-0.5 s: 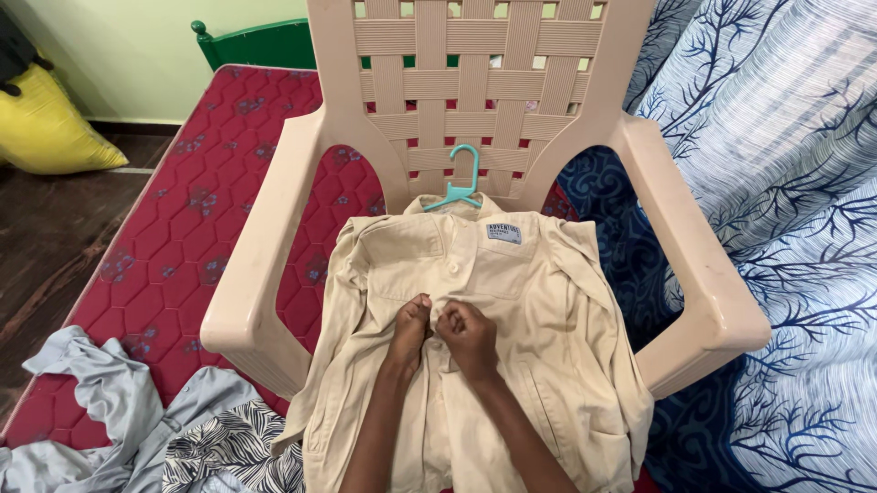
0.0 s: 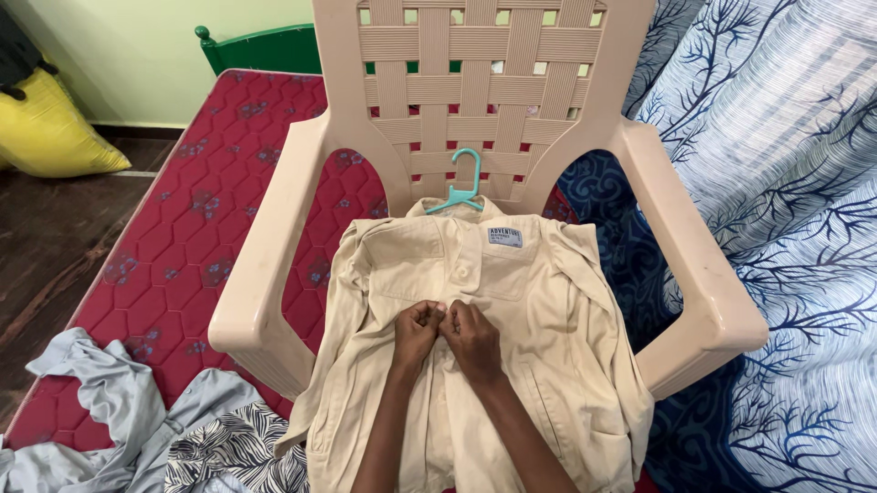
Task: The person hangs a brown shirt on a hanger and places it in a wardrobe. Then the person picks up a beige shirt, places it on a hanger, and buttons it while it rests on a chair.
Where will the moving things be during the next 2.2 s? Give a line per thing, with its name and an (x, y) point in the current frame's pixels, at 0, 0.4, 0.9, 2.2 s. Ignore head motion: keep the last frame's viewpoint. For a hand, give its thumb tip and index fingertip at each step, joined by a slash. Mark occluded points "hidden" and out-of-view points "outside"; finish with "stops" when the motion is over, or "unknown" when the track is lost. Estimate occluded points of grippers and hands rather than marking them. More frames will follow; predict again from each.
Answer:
left hand: (442, 306)/(446, 314) (441, 302)/(442, 308) (439, 303)/(442, 309) (417, 361)/(422, 347)
right hand: (446, 315)/(453, 314) (459, 308)/(459, 308) (447, 314)/(454, 314) (523, 368)/(520, 360)

